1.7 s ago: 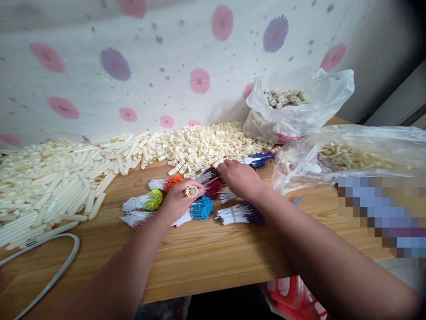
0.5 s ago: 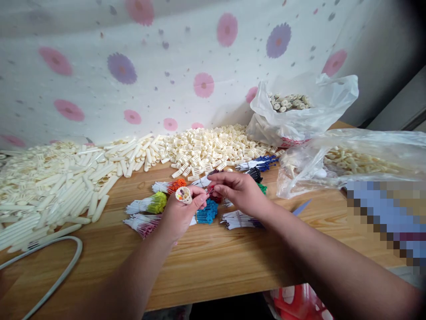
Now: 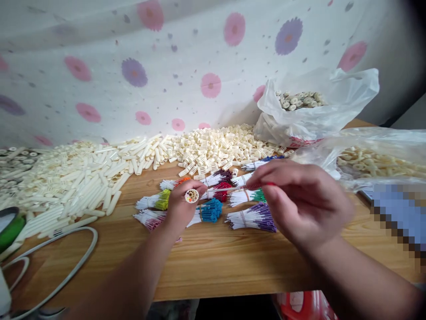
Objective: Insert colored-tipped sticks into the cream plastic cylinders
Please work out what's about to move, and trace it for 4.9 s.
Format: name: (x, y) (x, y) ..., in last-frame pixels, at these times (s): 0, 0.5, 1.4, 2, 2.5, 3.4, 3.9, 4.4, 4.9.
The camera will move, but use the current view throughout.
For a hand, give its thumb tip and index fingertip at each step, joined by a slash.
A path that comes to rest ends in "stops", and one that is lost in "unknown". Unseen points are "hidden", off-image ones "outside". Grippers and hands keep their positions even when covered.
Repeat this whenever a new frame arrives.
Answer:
cream slotted plastic cylinder: (192, 196) (198, 202) (204, 189) (180, 175) (194, 186) (129, 170) (152, 179) (149, 179) (182, 195)
red-tipped white stick: (243, 187) (213, 201) hidden hidden hidden hidden hidden hidden hidden
light-blue-tipped white stick: hidden hidden hidden hidden hidden (181, 205) (187, 178) (184, 178) (219, 197)
left hand: (205, 187)/(205, 191) (211, 190)/(211, 197) (206, 194)/(205, 185) (188, 181)/(193, 190) (209, 195)/(199, 203) (151, 164)/(152, 170) (182, 177)/(182, 172) (178, 175)/(177, 179) (197, 185)/(196, 189)
right hand: (261, 187)/(263, 187) (224, 216)/(214, 220) (221, 192)/(216, 193) (216, 199)/(215, 205) (213, 202)/(214, 205) (196, 203)/(198, 206) (206, 183)/(210, 188) (200, 188)/(201, 181) (243, 199)/(239, 204)

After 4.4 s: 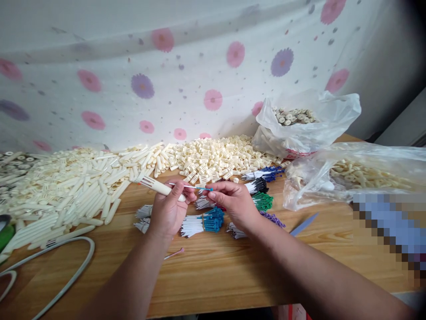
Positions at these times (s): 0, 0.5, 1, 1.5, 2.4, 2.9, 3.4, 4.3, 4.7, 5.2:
cream slotted plastic cylinder: (158, 187) (188, 203) (192, 204) (197, 206) (204, 194) (200, 194) (225, 207) (259, 224) (245, 214) (241, 221)
light-blue-tipped white stick: (192, 187) (232, 204) (222, 211) (214, 210) hidden hidden hidden hidden hidden hidden
purple-tipped white stick: hidden hidden hidden hidden hidden hidden hidden (273, 240) (261, 228) (273, 234)
left hand: (186, 184)/(184, 187) (202, 193)/(201, 197) (205, 194)/(205, 199) (208, 197)/(208, 203) (201, 198)/(204, 190) (199, 196)/(197, 189) (248, 218)/(239, 224) (271, 230)/(268, 230) (266, 222)/(261, 233) (272, 230)/(268, 231)
right hand: (207, 197)/(207, 189) (253, 207)/(252, 210) (235, 218)/(231, 230) (225, 216)/(220, 227) (220, 196)/(215, 198) (220, 193)/(212, 194) (277, 223)/(272, 220) (302, 222)/(295, 232) (287, 218)/(274, 213) (290, 229)/(290, 233)

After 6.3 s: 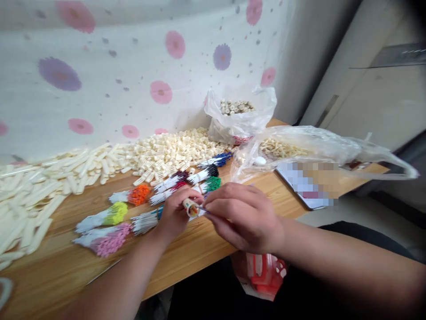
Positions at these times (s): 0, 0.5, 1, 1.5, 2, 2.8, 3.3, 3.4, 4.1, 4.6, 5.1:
cream slotted plastic cylinder: (191, 208) (201, 196) (202, 195) (184, 180) (186, 185) (187, 194) (179, 193) (179, 192) (184, 203) stops
green-tipped white stick: hidden hidden hidden hidden hidden (201, 201) (196, 208) (196, 207) stops
left hand: (201, 202)/(200, 206) (197, 199)/(202, 191) (198, 199)/(200, 191) (184, 188)/(190, 190) (198, 191)/(200, 194) (205, 202)/(202, 209) (201, 200)/(199, 205) (201, 200)/(200, 205) (197, 196)/(198, 200) (198, 199)/(197, 202) (199, 200)/(197, 205)
right hand: (209, 217)/(203, 219) (216, 195)/(214, 200) (217, 193)/(214, 199) (219, 177)/(215, 179) (211, 183)/(213, 185) (213, 194)/(205, 189) (205, 195)/(203, 194) (203, 194)/(205, 194) (209, 212)/(200, 220) (204, 210)/(200, 210) (205, 211)/(201, 212)

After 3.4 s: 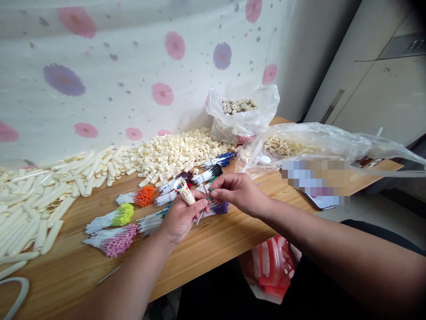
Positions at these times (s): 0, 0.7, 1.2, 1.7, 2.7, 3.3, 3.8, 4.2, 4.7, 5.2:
cream slotted plastic cylinder: (186, 193) (191, 204) (193, 204) (194, 205) (203, 195) (202, 193) (181, 181) (184, 179) (200, 170) (198, 168)
left hand: (208, 200)/(207, 205) (204, 196)/(205, 200) (205, 199)/(204, 203) (207, 201)/(204, 205) (199, 198)/(206, 191) (202, 197)/(202, 190) (192, 184)/(190, 190) (199, 178)/(199, 182) (209, 172)/(208, 174) (211, 170)/(210, 169)
right hand: (210, 194)/(212, 195) (219, 214)/(211, 221) (213, 212)/(209, 211) (214, 212)/(210, 213) (220, 193)/(217, 199) (218, 192)/(214, 197) (221, 170)/(218, 174) (217, 172)/(217, 175) (220, 167)/(220, 169) (218, 171)/(218, 172)

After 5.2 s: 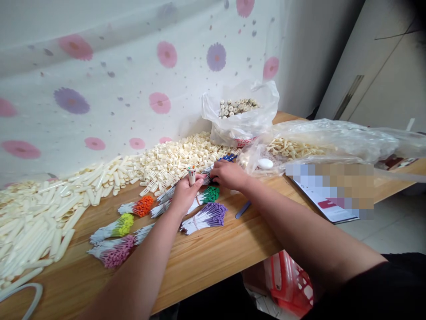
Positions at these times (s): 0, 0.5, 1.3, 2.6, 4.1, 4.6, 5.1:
cream slotted plastic cylinder: (192, 177) (198, 178) (177, 186) (183, 200) (186, 186) (187, 185) (188, 184)
black-tipped white stick: hidden (214, 167) (190, 180) (185, 199) hidden hidden hidden
left hand: (205, 179)/(205, 178) (205, 181)/(207, 178) (194, 191)/(194, 194) (191, 190)/(193, 195) (187, 192)/(189, 187) (187, 191)/(187, 186) (188, 189)/(185, 185)
right hand: (215, 178)/(215, 179) (229, 161)/(226, 163) (196, 185)/(195, 186) (193, 208)/(187, 208) (198, 184)/(195, 189) (198, 183)/(199, 188) (198, 182)/(200, 187)

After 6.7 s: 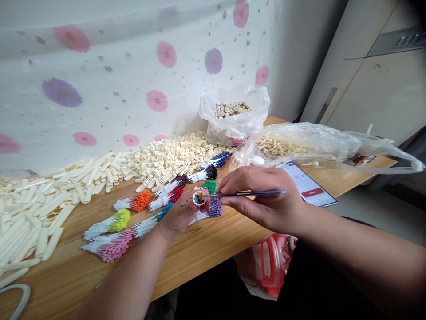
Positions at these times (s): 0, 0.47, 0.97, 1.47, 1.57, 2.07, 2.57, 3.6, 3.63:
cream slotted plastic cylinder: hidden hidden (185, 192) (180, 188) (178, 189) (176, 188) (179, 190) stops
flat blue tweezers: (252, 193) (243, 197) (248, 194) (231, 201) stops
right hand: (223, 204)/(223, 205) (217, 207)/(217, 209) (238, 188)/(239, 193) (224, 162)/(219, 167) (217, 160)/(213, 162) (220, 161)/(219, 162) (217, 163)/(218, 163) (225, 157)/(225, 159) (225, 157)/(225, 159)

